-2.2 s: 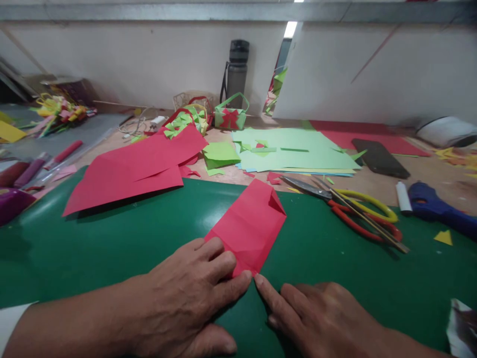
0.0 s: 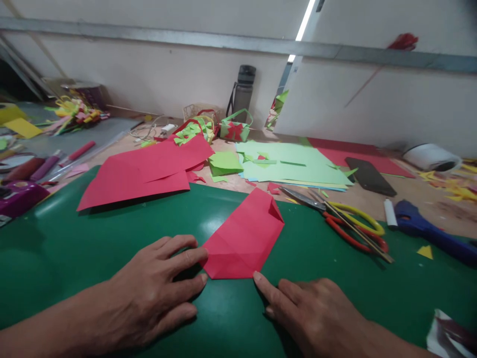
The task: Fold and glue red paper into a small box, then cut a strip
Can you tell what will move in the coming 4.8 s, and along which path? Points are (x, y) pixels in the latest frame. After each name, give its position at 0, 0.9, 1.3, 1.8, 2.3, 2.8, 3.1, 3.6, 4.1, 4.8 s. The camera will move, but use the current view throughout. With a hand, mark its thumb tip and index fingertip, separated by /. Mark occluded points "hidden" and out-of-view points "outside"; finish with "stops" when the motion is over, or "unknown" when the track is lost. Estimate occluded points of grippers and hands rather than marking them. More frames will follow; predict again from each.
creased red paper sheet: (243, 238) (247, 238) (251, 240) (250, 241) (253, 229) (255, 233) (255, 232) (252, 232) (251, 228) (257, 232)
left hand: (196, 309)/(206, 288) (216, 301)/(220, 290) outside/(257, 281) (253, 331)/(242, 269) (251, 324)/(248, 264) (248, 317)/(246, 265) (241, 290)/(241, 266) (226, 259)/(222, 260) (265, 323)/(261, 252) (231, 238)/(237, 204)
right hand: (270, 310)/(255, 279) (264, 308)/(254, 280) (259, 305)/(255, 294) (257, 235)/(251, 240) (246, 245)/(247, 239) (237, 225)/(242, 225) (259, 201)/(268, 210) (287, 252)/(288, 238) (287, 243)/(288, 236) (288, 236)/(282, 219)

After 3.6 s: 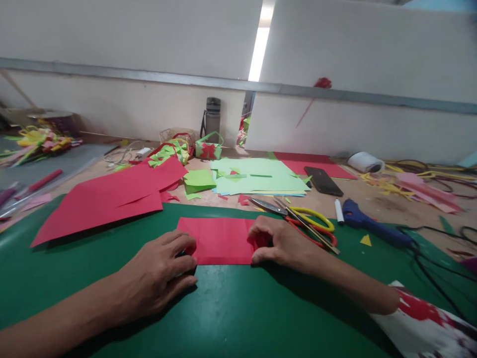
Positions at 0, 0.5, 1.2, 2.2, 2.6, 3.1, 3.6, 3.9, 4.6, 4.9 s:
creased red paper sheet: (220, 242) (220, 238) (224, 241) (227, 233) (230, 233) (227, 228) (226, 231) (226, 231) (223, 229) (222, 230)
left hand: (193, 272)/(191, 274) (229, 329)/(229, 261) (198, 250)/(204, 217) (201, 252)/(194, 253) (199, 245)/(196, 258) (198, 259)/(210, 255) (210, 255)/(224, 247) (216, 265)/(230, 265) (231, 237)/(229, 254) (232, 242)/(224, 255)
right hand: (252, 257)/(252, 243) (253, 247)/(253, 241) (251, 240)/(247, 226) (262, 253)/(267, 258) (266, 252)/(267, 265) (267, 258)/(248, 248) (263, 262)/(244, 255) (256, 266)/(254, 271) (242, 252)/(228, 252) (250, 256)/(225, 253)

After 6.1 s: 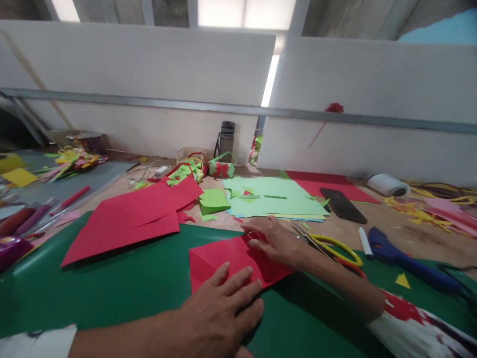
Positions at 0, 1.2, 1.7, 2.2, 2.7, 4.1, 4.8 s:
creased red paper sheet: (237, 264) (233, 268) (243, 264) (238, 290) (243, 289) (242, 314) (229, 299)
left hand: outside/(267, 307) outside/(264, 306) (241, 311)/(217, 324) (217, 238)/(215, 230) (209, 244)/(213, 224) (228, 249)/(222, 249) (216, 244)/(219, 241)
right hand: (250, 241)/(239, 228) (236, 254)/(218, 232) (246, 248)/(246, 252) (273, 336)/(257, 331) (302, 332)/(284, 331) (267, 339)/(263, 337) (240, 329)/(226, 292)

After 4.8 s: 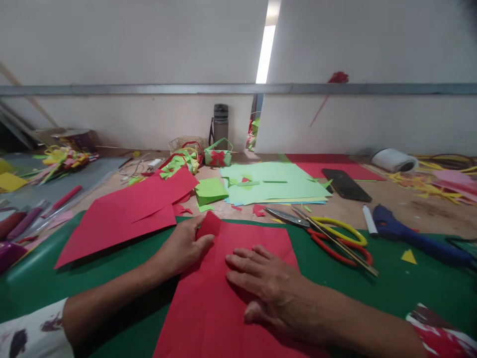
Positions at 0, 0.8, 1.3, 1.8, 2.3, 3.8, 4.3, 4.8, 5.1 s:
creased red paper sheet: (230, 288) (235, 300) (246, 301) (273, 298) (276, 301) (253, 312) (231, 312) (229, 309) (226, 306)
blue hot glue gun: (394, 226) (394, 226) (394, 226) (394, 226) (394, 226) hidden (294, 229) (277, 244) (281, 245)
left hand: (214, 235)/(217, 231) (212, 246)/(220, 223) (221, 245)/(220, 220) (245, 242)/(235, 218) (248, 249)/(239, 222) (223, 250)/(222, 220) (203, 255)/(205, 222) (197, 258)/(213, 238) (206, 253)/(214, 249)
right hand: (241, 317)/(226, 282) (238, 347)/(217, 295) (266, 294)/(261, 288) (329, 240)/(319, 239) (336, 248)/(335, 243) unknown

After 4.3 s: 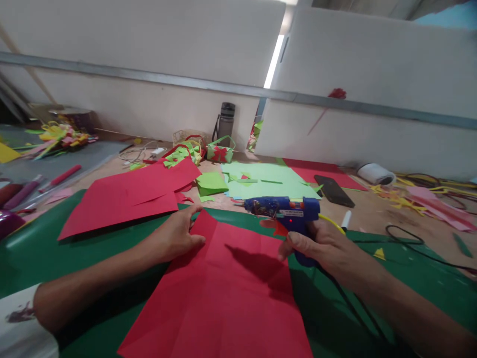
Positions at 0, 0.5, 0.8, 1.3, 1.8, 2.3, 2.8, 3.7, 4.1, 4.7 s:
creased red paper sheet: (227, 288) (226, 286) (223, 284) (224, 280) (221, 278) (221, 277) (221, 277) (221, 276) (222, 277) (223, 280)
blue hot glue gun: (292, 216) (274, 231) (276, 233) (271, 232) (272, 233) (273, 236) (272, 234) (275, 241) (271, 235) (280, 235)
left hand: (205, 238)/(207, 210) (199, 240)/(213, 225) (207, 237)/(213, 235) (201, 239)/(203, 245) (202, 238)/(200, 240) (203, 238)/(200, 241) unknown
right hand: (282, 233)/(281, 255) (269, 248)/(280, 273) (271, 249)/(271, 258) (265, 246)/(262, 247) (266, 246)/(266, 250) (267, 251)/(266, 257) (268, 252)/(265, 251) (269, 257)/(264, 249) (265, 250)/(263, 252) (268, 247)/(260, 231)

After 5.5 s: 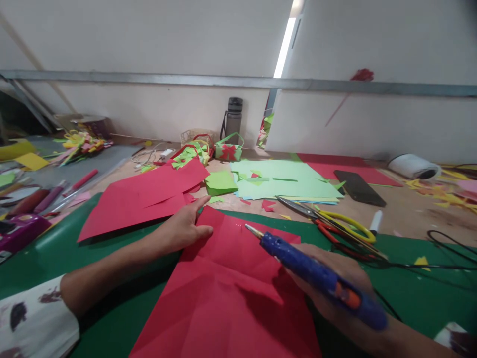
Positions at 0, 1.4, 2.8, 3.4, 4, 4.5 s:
creased red paper sheet: (227, 285) (236, 294) (235, 285) (241, 291) stops
blue hot glue gun: (317, 275) (299, 245) stops
left hand: (213, 230)/(215, 200) (235, 234)/(230, 223) (215, 261)/(235, 230) (212, 258)/(231, 237) (213, 245)/(241, 237) (221, 256)/(245, 238)

